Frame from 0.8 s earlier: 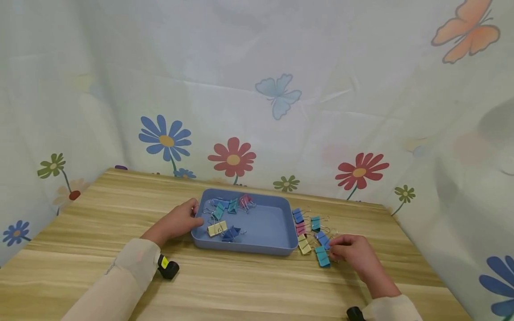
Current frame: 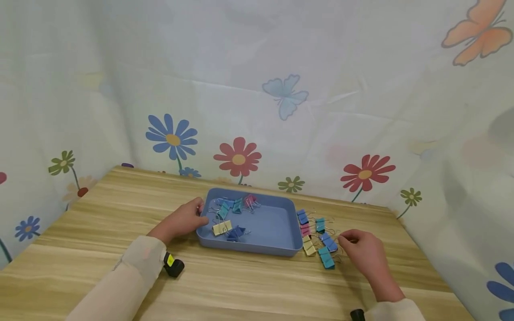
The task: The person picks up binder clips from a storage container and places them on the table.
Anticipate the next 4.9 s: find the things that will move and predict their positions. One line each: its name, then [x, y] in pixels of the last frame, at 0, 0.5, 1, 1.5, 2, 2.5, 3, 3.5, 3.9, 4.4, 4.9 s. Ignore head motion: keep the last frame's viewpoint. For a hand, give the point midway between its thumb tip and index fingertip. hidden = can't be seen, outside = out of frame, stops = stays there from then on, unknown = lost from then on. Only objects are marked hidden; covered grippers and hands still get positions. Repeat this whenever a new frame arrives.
blue binder clip: [238, 232] [238, 232] [238, 232] [238, 232] [239, 233] [248, 229] [266, 229] [306, 219] [328, 221] [351, 236] [347, 249]
right hand: [339, 235] [302, 217] [268, 220] [252, 230] [251, 229] [260, 225] [276, 222] [314, 212] [340, 215] [363, 229] [357, 242]

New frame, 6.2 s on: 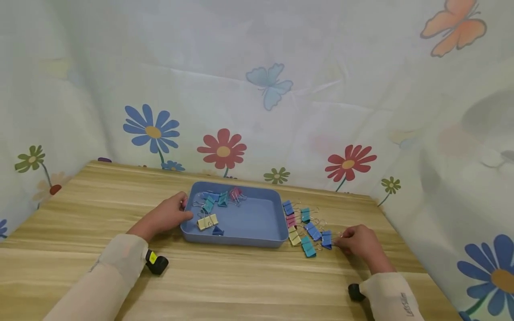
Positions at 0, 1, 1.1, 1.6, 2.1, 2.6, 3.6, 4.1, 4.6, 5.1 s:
blue binder clip: [218, 231] [218, 231] [218, 231] [218, 231] [218, 231] [218, 231] [232, 219] [240, 212] [290, 202] [328, 202]
right hand: [341, 241] [327, 224] [319, 222] [277, 211] [251, 213] [224, 216] [219, 216] [247, 204] [300, 189] [338, 195]

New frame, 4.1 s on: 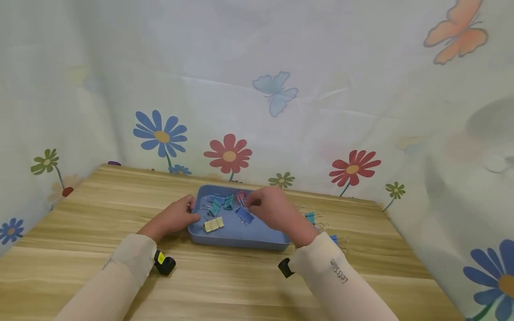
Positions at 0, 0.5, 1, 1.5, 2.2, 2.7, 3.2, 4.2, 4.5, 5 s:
blue binder clip: [245, 215] [294, 205] [331, 206] [335, 227] [333, 229] stops
right hand: [252, 208] [303, 193] [341, 199] [346, 220] [344, 225] [346, 227] [349, 224] [321, 198] [303, 193] [284, 186]

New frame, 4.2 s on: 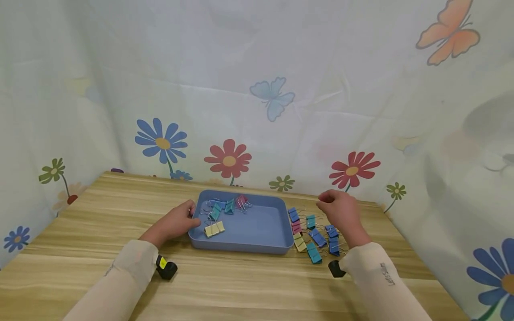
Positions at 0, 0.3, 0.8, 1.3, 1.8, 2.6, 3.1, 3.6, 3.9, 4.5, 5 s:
pink binder clip: [241, 201] [241, 201] [241, 201] [241, 201] [241, 201] [241, 201] [248, 204] [259, 214] [278, 212] [323, 214] [348, 227]
right hand: [320, 200] [303, 195] [283, 189] [267, 191] [255, 197] [248, 207] [255, 210] [265, 208] [284, 205] [330, 202] [358, 215]

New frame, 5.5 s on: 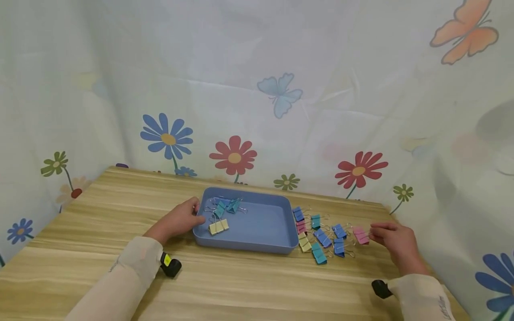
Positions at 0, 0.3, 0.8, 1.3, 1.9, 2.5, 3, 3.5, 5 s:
right hand: [371, 224] [368, 230] [365, 231] [365, 232] [369, 230] [348, 215] [313, 200] [281, 191] [245, 197]

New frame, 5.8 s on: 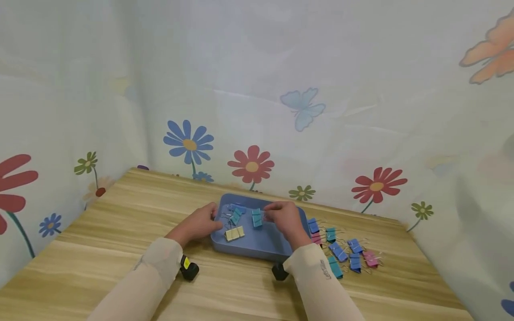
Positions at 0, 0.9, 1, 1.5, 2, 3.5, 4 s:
teal binder clip: [257, 218] [288, 216] [296, 218] [329, 237] [356, 263] [359, 279] [359, 280]
right hand: [269, 209] [303, 209] [311, 211] [343, 228] [368, 252] [369, 266] [371, 265]

